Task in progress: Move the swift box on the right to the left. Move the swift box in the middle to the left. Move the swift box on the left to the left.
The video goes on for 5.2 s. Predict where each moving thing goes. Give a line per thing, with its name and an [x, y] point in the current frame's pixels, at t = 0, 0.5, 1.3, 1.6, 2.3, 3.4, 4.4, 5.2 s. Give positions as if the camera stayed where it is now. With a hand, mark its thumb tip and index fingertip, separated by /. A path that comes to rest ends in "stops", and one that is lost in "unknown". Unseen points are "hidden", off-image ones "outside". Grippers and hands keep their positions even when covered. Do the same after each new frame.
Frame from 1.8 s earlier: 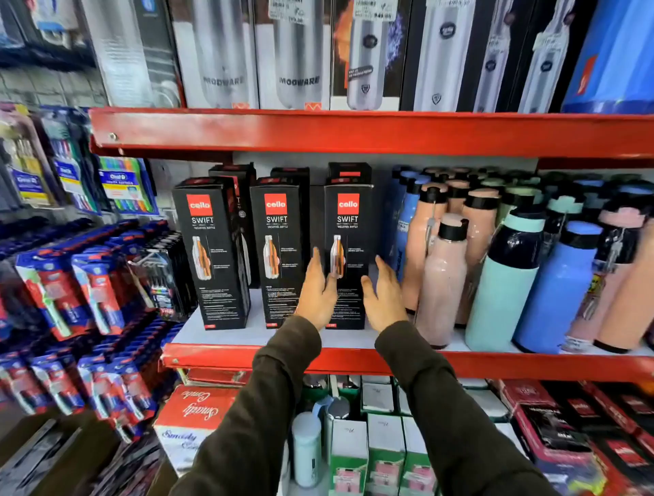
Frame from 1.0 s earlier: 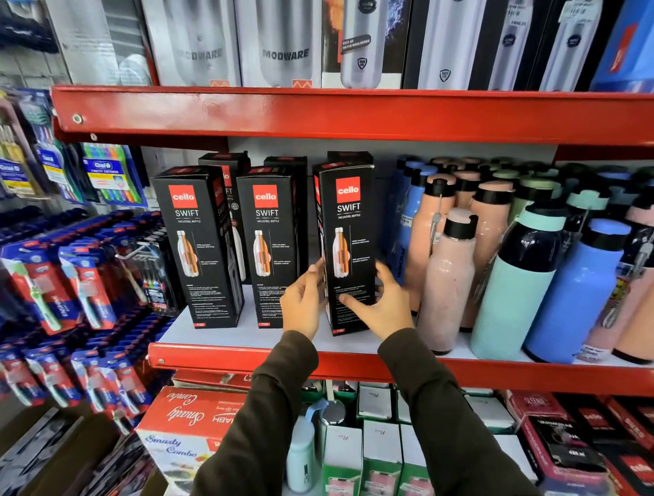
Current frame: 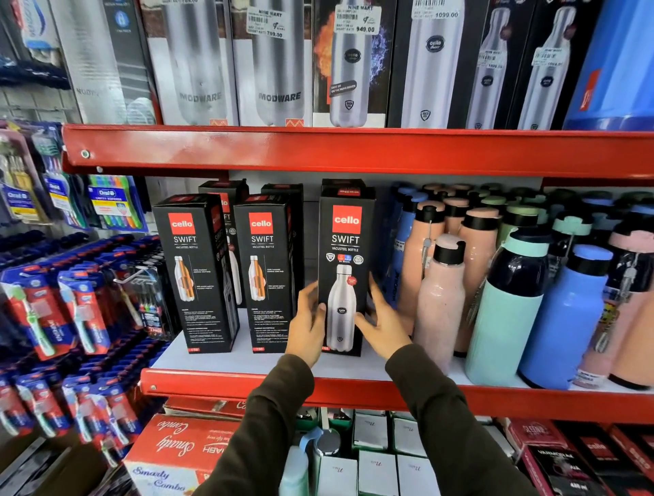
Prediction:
left hand: [323, 306]/[320, 284] [323, 310]/[321, 289] [303, 310]/[303, 292] [253, 301]/[240, 277] [232, 295]/[249, 290] [237, 309]/[240, 295] [244, 317]/[243, 295] [157, 302]/[176, 290]
right hand: [354, 314]/[363, 269] [358, 318]/[365, 279] [356, 307]/[355, 296] [303, 309]/[300, 290] [274, 310]/[289, 294] [266, 315]/[288, 275] [285, 317]/[292, 291] [209, 322]/[222, 296]

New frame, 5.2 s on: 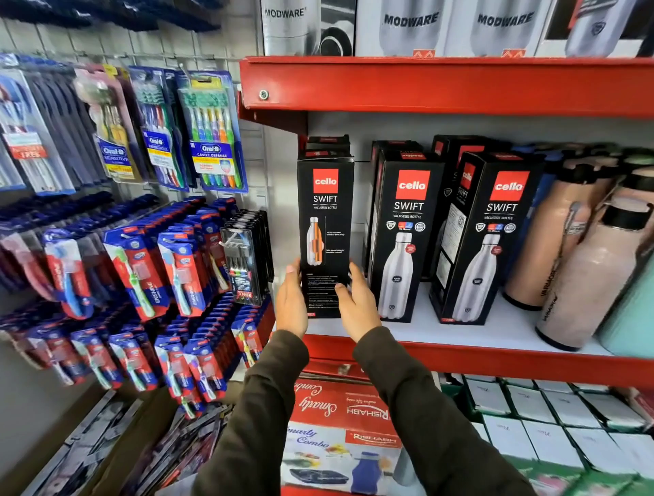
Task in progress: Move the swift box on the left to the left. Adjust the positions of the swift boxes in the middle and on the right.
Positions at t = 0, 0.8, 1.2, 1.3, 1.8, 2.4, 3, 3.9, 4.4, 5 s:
black Cello Swift bottle box: [402, 239] [402, 239] [402, 239] [402, 239] [402, 239] [402, 239] [402, 239] [405, 248] [412, 259] [411, 256]
left hand: [294, 266]/[309, 253] [288, 260]/[285, 248] [297, 270]/[297, 255] [299, 273]/[300, 258] [299, 274]/[302, 264] [296, 292]/[296, 280] [329, 286]/[331, 267] [379, 277]/[373, 271] [385, 289]/[378, 282] [441, 304]/[445, 282]
right hand: [338, 287]/[345, 261] [312, 284]/[342, 242] [331, 280]/[345, 242] [333, 284]/[345, 246] [336, 275]/[345, 255] [343, 292]/[347, 271] [420, 274]/[425, 253] [425, 286]/[426, 273] [436, 301]/[435, 284] [501, 289]/[502, 272]

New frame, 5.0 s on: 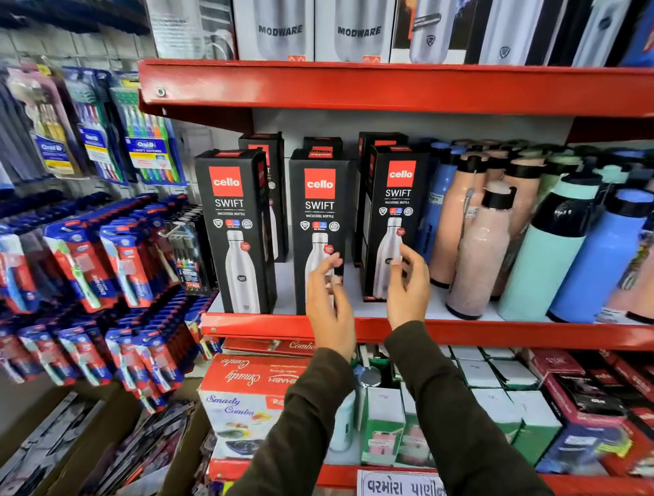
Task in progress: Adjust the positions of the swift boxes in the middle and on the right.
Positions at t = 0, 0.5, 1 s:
left hand: [333, 275]/[337, 256] [371, 262]/[364, 258] [367, 268]/[366, 267]
right hand: [396, 264]/[399, 249] [404, 264]/[408, 255] [407, 272]/[410, 262]

